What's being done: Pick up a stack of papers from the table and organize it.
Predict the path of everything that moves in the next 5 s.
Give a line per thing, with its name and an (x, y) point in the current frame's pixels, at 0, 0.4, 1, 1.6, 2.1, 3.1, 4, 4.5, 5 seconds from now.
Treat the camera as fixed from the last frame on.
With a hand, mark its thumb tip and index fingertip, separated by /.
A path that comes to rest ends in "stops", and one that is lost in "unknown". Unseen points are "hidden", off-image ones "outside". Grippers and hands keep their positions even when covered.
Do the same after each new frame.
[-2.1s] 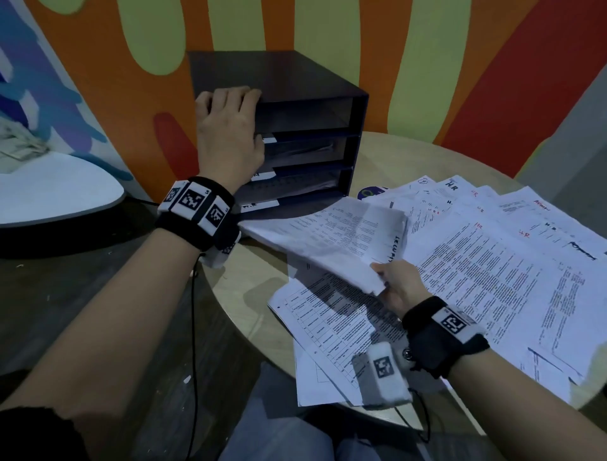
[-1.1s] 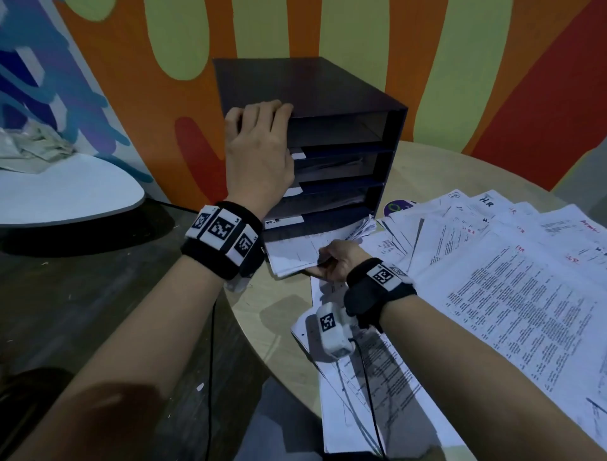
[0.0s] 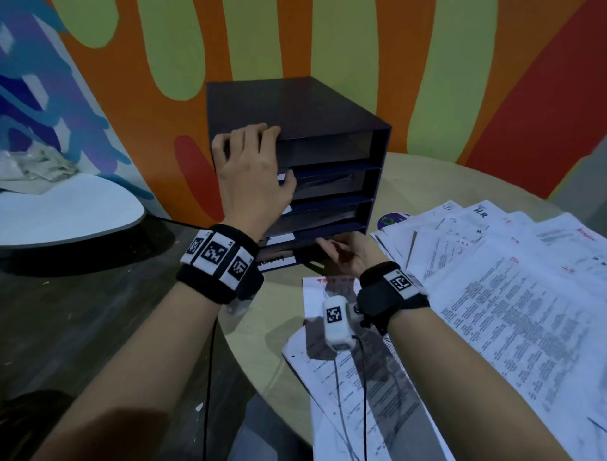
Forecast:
stack of HR papers: (512, 328) (512, 328) (536, 333) (539, 368) (533, 372) (574, 361) (606, 369) outside (570, 352)
printed sheet with red heading: hidden hidden hidden hidden hidden hidden (469, 335) (459, 204) (529, 341)
left hand: (288, 168)/(274, 131) (416, 238)/(414, 218) (466, 307)/(446, 273) (445, 290)/(439, 277) (460, 306)/(452, 255) (495, 272)/(483, 279) (475, 288)/(477, 287) (403, 165)/(406, 165) (486, 250)/(468, 240)
right hand: (331, 239)/(328, 236) (496, 252)/(487, 255) (553, 359)/(573, 357) (568, 353)/(602, 325) (572, 362)/outside outside outside outside outside

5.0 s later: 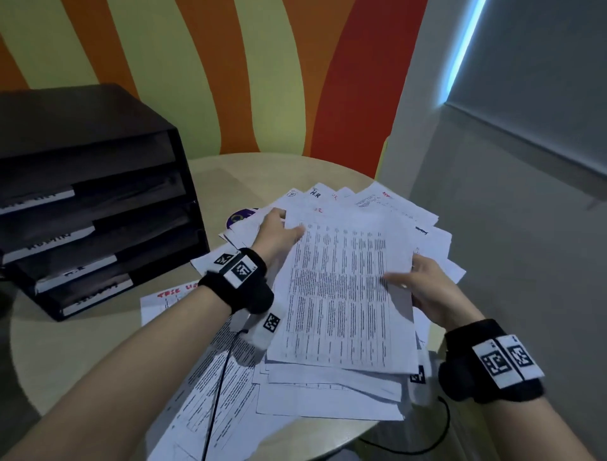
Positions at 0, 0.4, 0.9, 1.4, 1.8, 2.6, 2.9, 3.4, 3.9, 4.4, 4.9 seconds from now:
stack of HR papers: (343, 290) (399, 287) (391, 292) (391, 295) (392, 291) (358, 230) (360, 212) (401, 277) (388, 301) stops
printed sheet with black HR heading: hidden (307, 303) (304, 305) (306, 301) (263, 170) (355, 233) (356, 216) (399, 277) (386, 303) stops
printed sheet with red heading: hidden hidden hidden hidden (327, 327) (327, 327) (327, 327) (327, 327) (327, 327) (314, 299) (283, 185)
left hand: (302, 225)/(292, 220) (285, 264)/(280, 235) (300, 276)/(287, 236) (288, 238)/(284, 236) (189, 138)/(198, 139) (311, 164)/(319, 159) (306, 147)/(318, 141) (288, 260)/(274, 237) (291, 263)/(275, 228) (300, 260)/(294, 238) (224, 175)/(219, 171)
right hand: (383, 272)/(382, 268) (455, 293)/(450, 284) (445, 294)/(437, 287) (445, 299)/(436, 290) (445, 297)/(435, 290) (407, 216)/(403, 195) (397, 210)/(407, 188) (443, 284)/(441, 271) (435, 306)/(434, 301) (432, 305)/(432, 298) (434, 301)/(431, 295)

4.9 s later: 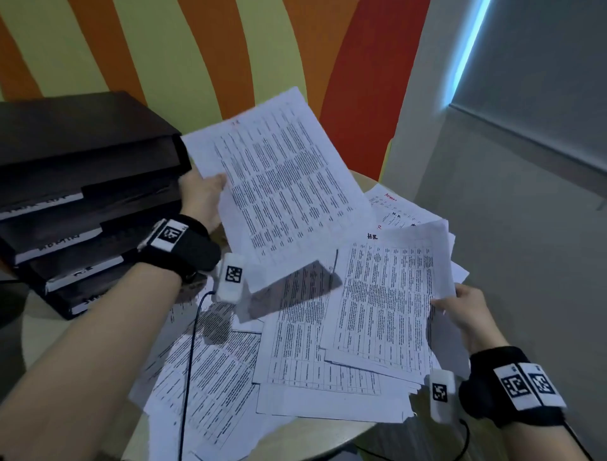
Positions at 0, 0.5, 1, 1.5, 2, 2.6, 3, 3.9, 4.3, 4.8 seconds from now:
stack of HR papers: (389, 302) (363, 289) (412, 297) (408, 304) (398, 300) (400, 298) (367, 284) (423, 297) (408, 300) (362, 281)
printed sheet with red heading: (280, 185) (358, 285) (410, 296) (406, 303) (396, 301) (400, 298) hidden hidden hidden hidden
printed sheet with red heading: (303, 328) (303, 328) (303, 328) (302, 288) (295, 301) (276, 186) (356, 293) (421, 299) (406, 300) hidden
printed sheet with red heading: hidden hidden hidden hidden hidden hidden hidden (329, 271) (296, 195) (360, 272)
left hand: (227, 178)/(222, 174) (312, 237)/(310, 237) (291, 266)/(275, 238) (268, 216)/(271, 216) (297, 255)/(288, 254) (230, 179)/(233, 164) (307, 237)/(306, 235) (308, 266)/(299, 253) (255, 195)/(258, 191) (316, 258)/(313, 243)
right hand: (436, 302)/(432, 296) (419, 261)/(408, 273) (460, 300)/(455, 285) (454, 301)/(454, 286) (446, 302)/(437, 291) (445, 297)/(439, 280) (417, 258)/(402, 270) (483, 303)/(479, 291) (459, 296)/(457, 283) (422, 250)/(406, 259)

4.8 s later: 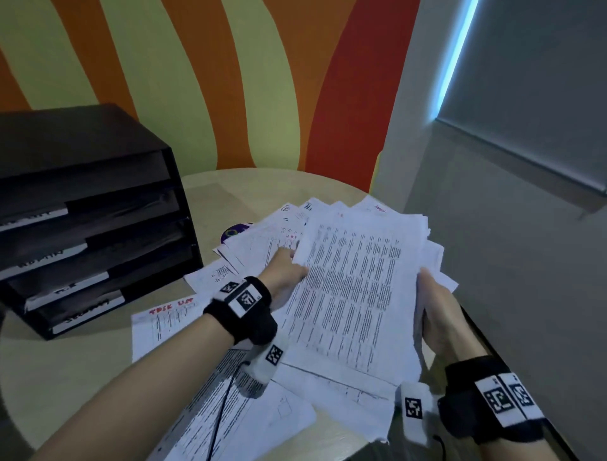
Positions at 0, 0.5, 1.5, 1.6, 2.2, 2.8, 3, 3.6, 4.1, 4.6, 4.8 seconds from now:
stack of HR papers: (353, 295) (365, 166) (385, 312) (385, 313) (377, 314) (390, 290) (360, 279) (363, 229) (414, 287) (403, 301) (399, 299)
printed sheet with red heading: (351, 285) (360, 171) (382, 312) (382, 313) (375, 314) hidden hidden hidden hidden hidden hidden
printed sheet with red heading: (292, 310) (292, 310) (292, 288) (293, 288) (280, 223) (341, 266) (358, 280) (358, 232) (412, 287) (401, 301) (397, 299)
printed sheet with black H.R heading: hidden hidden hidden hidden hidden hidden hidden hidden (305, 268) (292, 230) (282, 185)
left hand: (307, 271)/(304, 256) (295, 158)/(301, 171) (262, 270)/(242, 248) (262, 269)/(254, 260) (226, 214)/(239, 202) (293, 238)/(288, 236) (313, 252)/(301, 246) (311, 229)/(313, 219) (285, 270)/(255, 247) (247, 221)/(253, 221) (237, 201)/(242, 193)
right hand: (411, 263)/(396, 271) (409, 191)/(422, 161) (439, 320)/(437, 316) (438, 319)/(432, 316) (434, 321)/(431, 320) (411, 291)/(400, 278) (421, 252)/(395, 251) (390, 254)/(386, 254) (449, 306)/(450, 302) (439, 317)/(438, 306) (435, 312)/(436, 300)

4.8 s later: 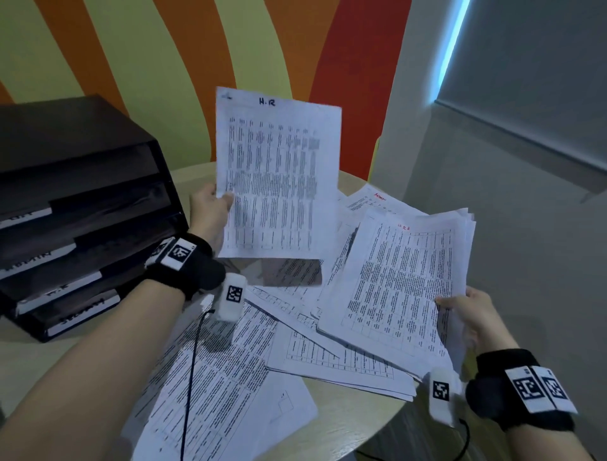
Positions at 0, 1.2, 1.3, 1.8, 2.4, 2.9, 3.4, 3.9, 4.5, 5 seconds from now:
stack of HR papers: (400, 290) (331, 223) (330, 222) (312, 214) (284, 295) (283, 298) (284, 296) (261, 297) stops
printed sheet with black H.R heading: (277, 176) (321, 228) (322, 227) (307, 219) (280, 295) (278, 299) hidden hidden hidden hidden
printed sheet with red heading: hidden hidden hidden hidden (377, 279) (421, 192) (288, 291) (259, 297) stops
printed sheet with red heading: hidden hidden hidden hidden hidden hidden (359, 244) (340, 267) (375, 252) (411, 227)
left hand: (230, 194)/(236, 186) (299, 198)/(290, 178) (302, 207)/(292, 194) (271, 201)/(269, 200) (245, 283)/(245, 281) (249, 271)/(246, 276) (259, 277)/(254, 273) (216, 289)/(227, 279) stops
right hand: (437, 302)/(438, 290) (368, 225)/(378, 197) (369, 230)/(367, 209) (376, 239)/(385, 234) (414, 290)/(422, 286) (460, 224)/(463, 215) (338, 273)/(334, 270) (365, 271)/(381, 274) (430, 272)/(430, 273) (431, 260)/(441, 255)

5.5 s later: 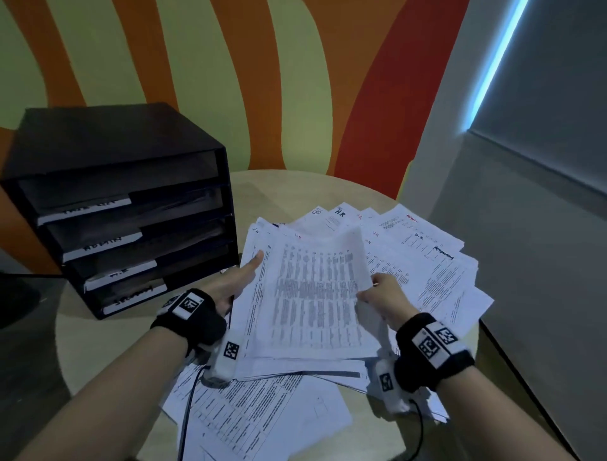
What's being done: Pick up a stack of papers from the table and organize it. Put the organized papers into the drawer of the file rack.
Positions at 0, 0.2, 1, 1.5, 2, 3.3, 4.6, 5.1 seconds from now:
stack of HR papers: (299, 304) (299, 297) (306, 236) (302, 230) (315, 243) (283, 254) (200, 263) (169, 254)
printed sheet with red heading: (313, 297) (298, 297) (303, 241) (299, 234) hidden hidden hidden hidden
left hand: (267, 250)/(256, 267) (265, 288)/(268, 274) (276, 212)/(271, 207) (262, 198)/(263, 186) (271, 195)/(266, 158) (192, 234)/(197, 229) (123, 308)/(124, 295) (127, 302)/(132, 275)
right hand: (364, 297)/(364, 289) (336, 291)/(349, 280) (353, 220)/(353, 205) (344, 209)/(373, 172) (356, 200)/(363, 210) (334, 256)/(331, 250) (225, 282)/(226, 279) (184, 266)/(179, 264)

